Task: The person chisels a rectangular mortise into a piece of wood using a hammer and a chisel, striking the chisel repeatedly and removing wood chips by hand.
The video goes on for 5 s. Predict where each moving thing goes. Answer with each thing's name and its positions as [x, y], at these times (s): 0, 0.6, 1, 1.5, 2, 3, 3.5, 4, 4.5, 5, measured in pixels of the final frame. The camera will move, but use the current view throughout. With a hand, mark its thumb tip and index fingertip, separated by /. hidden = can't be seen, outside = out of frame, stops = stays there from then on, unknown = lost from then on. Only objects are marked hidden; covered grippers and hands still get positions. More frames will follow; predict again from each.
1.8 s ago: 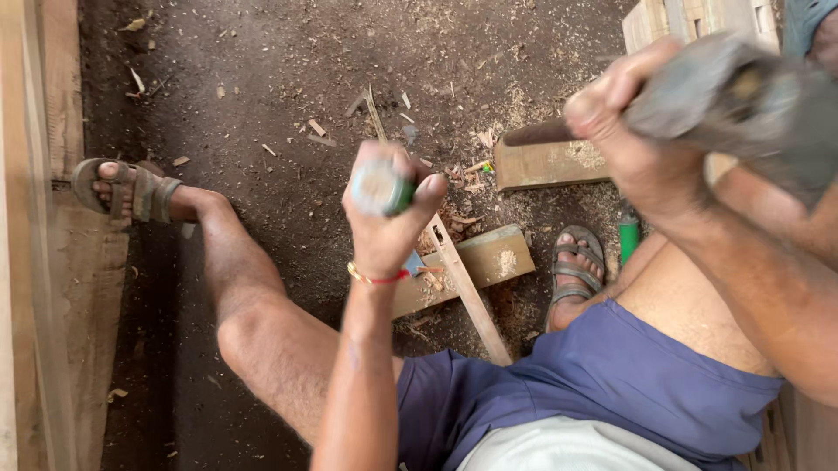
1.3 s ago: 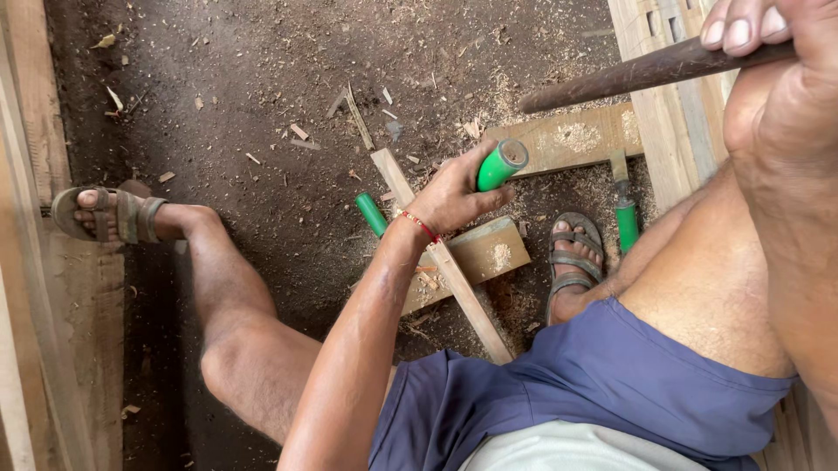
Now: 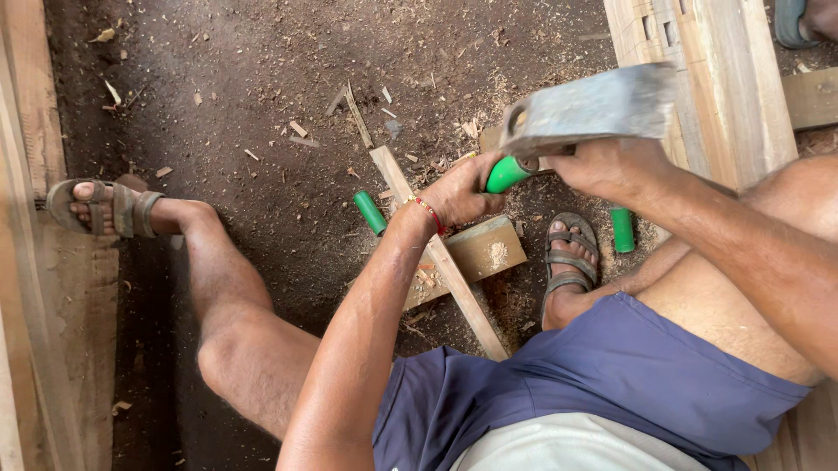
steel adze hammer with dark wooden handle: [583, 118] [626, 131] [628, 173] [552, 210] [510, 213] [566, 191] [557, 109] [562, 110] [576, 91] [576, 92]
green-handled chisel: [495, 182] [469, 195] [455, 206] [438, 217] [425, 229] [447, 280] [368, 203] [343, 224] [373, 247] [360, 242]
left hand: [500, 204]/[519, 166] [483, 214]/[495, 180] [470, 227]/[478, 193] [463, 237]/[470, 206] [460, 240]/[458, 215] [467, 280]/[465, 265] [421, 189]/[405, 195] [351, 204]/[328, 208] [371, 241]/[345, 230] [398, 223]/[358, 216]
right hand: [552, 150]/[553, 140] [541, 147]/[545, 136] [528, 173]/[522, 144] [500, 220]/[494, 192] [476, 240]/[478, 212] [485, 188]/[501, 182] [489, 122]/[500, 120] [503, 118]/[501, 112] [517, 102]/[519, 98] [521, 106]/[519, 99]

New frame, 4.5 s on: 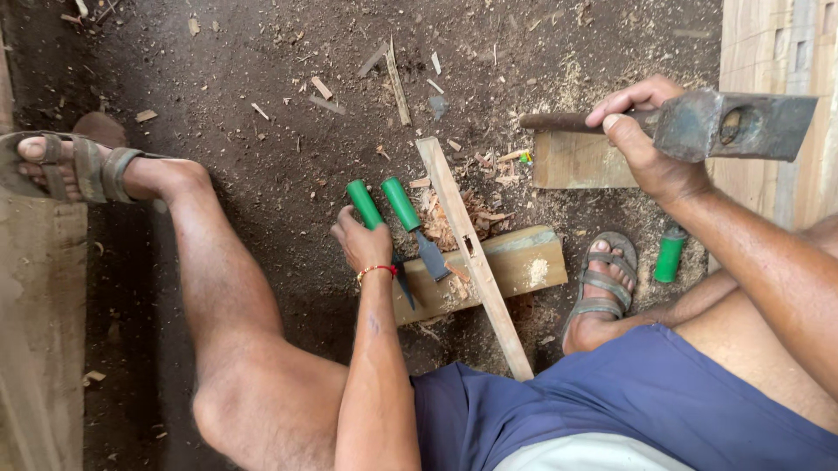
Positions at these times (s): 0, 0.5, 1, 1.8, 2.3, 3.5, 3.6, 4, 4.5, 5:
steel adze hammer with dark wooden handle: [694, 127] [697, 129] [692, 132] [688, 154] [689, 154] [687, 160] [687, 161] [686, 161] [683, 164] [677, 167]
green-handled chisel: [415, 229] [412, 231] [467, 316] [479, 298] [476, 320] [486, 305] stops
left hand: [376, 226]/[347, 209] [412, 214]/[366, 198] [467, 258]/[456, 223] [513, 234]/[487, 200] [520, 276]/[512, 249] [513, 279]/[523, 247] stops
right hand: [611, 120]/[616, 115] [618, 127]/[619, 118] [607, 140]/[606, 139] [603, 160]/[603, 148] [598, 163]/[598, 149] [594, 168]/[595, 155] [594, 168]/[594, 154] [594, 170]/[594, 156] [591, 173]/[591, 157] [588, 177]/[590, 159]

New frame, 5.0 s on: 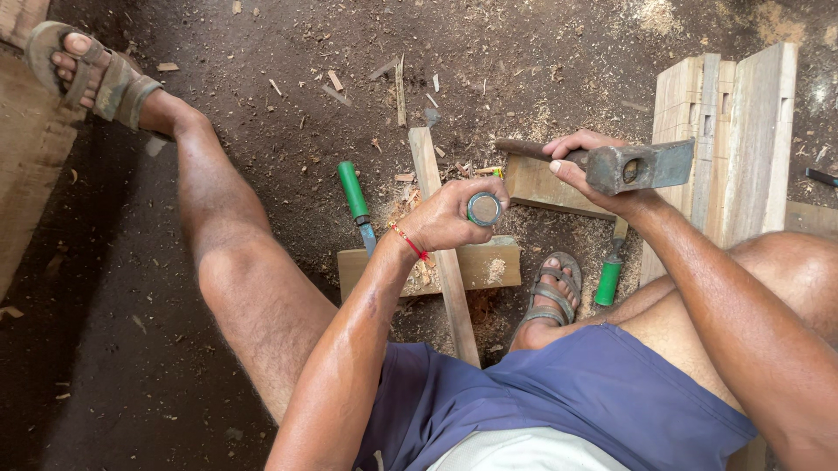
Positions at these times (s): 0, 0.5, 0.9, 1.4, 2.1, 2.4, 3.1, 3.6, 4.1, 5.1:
steel adze hammer with dark wooden handle: [615, 167] [634, 195] [573, 203] [594, 236] [570, 226] [552, 212] [522, 203] [685, 159] [654, 119] [646, 125]
green-handled chisel: [477, 212] [471, 216] [466, 218] [464, 219] [458, 220] [462, 225] [461, 238] [474, 243] [483, 236] [475, 216]
left hand: [486, 236]/[500, 210] [477, 239]/[491, 213] [476, 241]/[494, 204] [481, 243]/[493, 214] [484, 243]/[495, 205] [475, 241]/[490, 196] [479, 246]/[483, 219] [492, 257]/[487, 242] [507, 249]/[508, 231] [499, 236]/[492, 217]
right hand: [553, 169]/[555, 158] [528, 185]/[549, 189] [537, 204]/[529, 194] [528, 223]/[522, 202] [521, 231]/[518, 202] [513, 209]/[515, 189] [499, 203]/[507, 187] [583, 148]/[598, 136] [586, 129]/[597, 127] [565, 164]/[576, 157]

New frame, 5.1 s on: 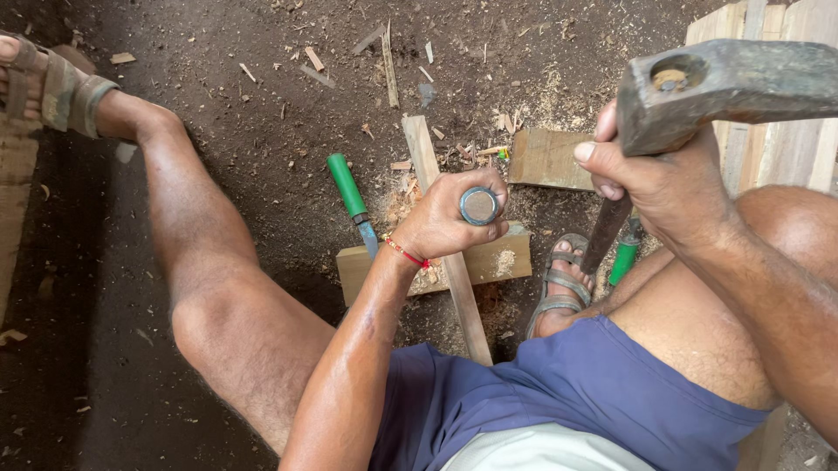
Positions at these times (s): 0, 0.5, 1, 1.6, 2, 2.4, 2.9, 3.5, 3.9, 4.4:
steel adze hammer with dark wooden handle: [687, 102] [666, 116] [551, 199] [566, 215] [523, 214] [520, 216] [676, 101] [689, 104] [671, 100] [641, 120]
green-handled chisel: [475, 209] [473, 208] [465, 220] [460, 222] [463, 224] [466, 227] [470, 230] [421, 173] [475, 204] [475, 201]
left hand: [504, 231]/[495, 210] [499, 231]/[492, 211] [495, 241]/[504, 206] [489, 246]/[495, 207] [487, 242]/[491, 204] [488, 248]/[494, 205] [506, 242]/[487, 223] [478, 181]/[451, 168] [517, 227]/[495, 208] [512, 225]/[494, 207]
right hand: [581, 152]/[595, 144] [556, 166]/[572, 153] [504, 212]/[508, 189] [498, 218]/[504, 202] [493, 207]/[504, 198] [483, 198]/[495, 192] [565, 130]/[581, 132] [575, 136]/[592, 140] [567, 140]/[587, 147] [538, 167]/[554, 150]

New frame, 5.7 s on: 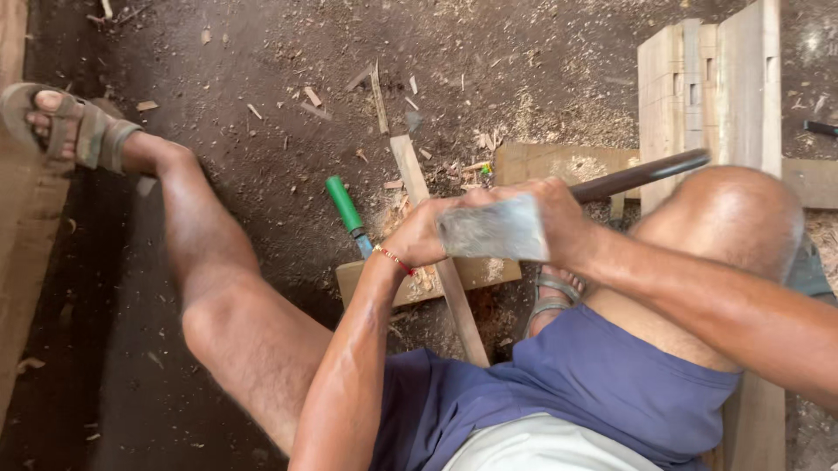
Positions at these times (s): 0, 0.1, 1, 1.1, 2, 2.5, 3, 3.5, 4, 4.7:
steel adze hammer with dark wooden handle: [517, 220] [546, 235] [556, 172] [566, 170] [551, 176] [548, 178] [547, 181] [547, 184] [558, 195] [518, 233]
green-handled chisel: hidden hidden [395, 191] [397, 208] [414, 249] [416, 254] [413, 254] [411, 247] [415, 253] [398, 252]
left hand: [481, 246]/[485, 216] [467, 241]/[480, 215] [426, 209]/[405, 170] [425, 221]/[403, 185] [438, 258]/[426, 246] [438, 265]/[428, 253] [436, 264]/[425, 251] [436, 258]/[428, 242] [441, 260]/[433, 249] [450, 259]/[438, 235]
right hand: [477, 230]/[471, 199] [490, 237]/[489, 202] [497, 197]/[507, 190] [503, 196]/[508, 190] [492, 206]/[495, 192] [491, 210]/[495, 197] [489, 211]/[493, 199] [472, 215]/[512, 201] [472, 207]/[485, 188] [457, 244]/[458, 211]

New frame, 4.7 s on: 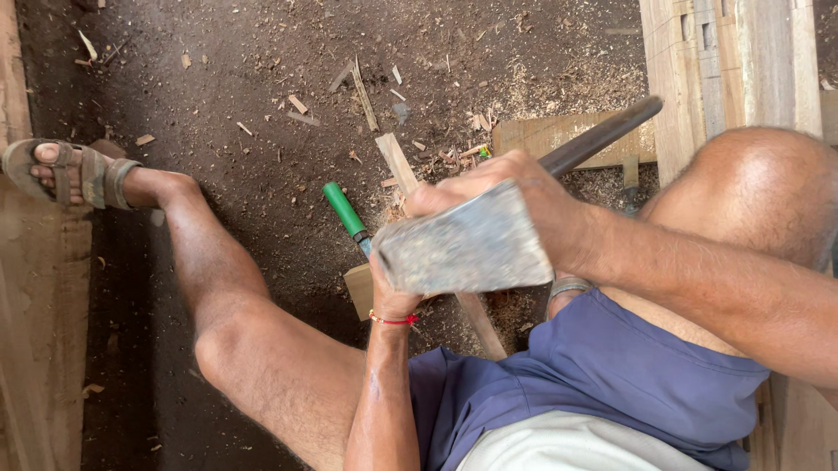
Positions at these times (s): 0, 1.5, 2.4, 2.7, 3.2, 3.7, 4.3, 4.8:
steel adze hammer with dark wooden handle: [491, 229] [484, 245] [468, 236] [463, 227] [510, 213] [585, 106] [568, 124] [524, 154]
green-handled chisel: [389, 254] hidden hidden hidden [414, 243] [383, 238] [397, 236] [405, 241]
left hand: [442, 254]/[427, 230] [445, 235]/[438, 227] [437, 222]/[436, 213] [449, 219]/[444, 209] [448, 242]/[437, 220] [405, 241]/[383, 228] [422, 244]/[408, 228] [434, 244]/[420, 233]
right hand: [430, 248]/[425, 215] [431, 238]/[434, 222] [425, 234]/[448, 221] [432, 213]/[451, 210] [456, 221]/[464, 205] [490, 175]/[504, 156] [481, 192]/[493, 165] [477, 210]/[472, 188]

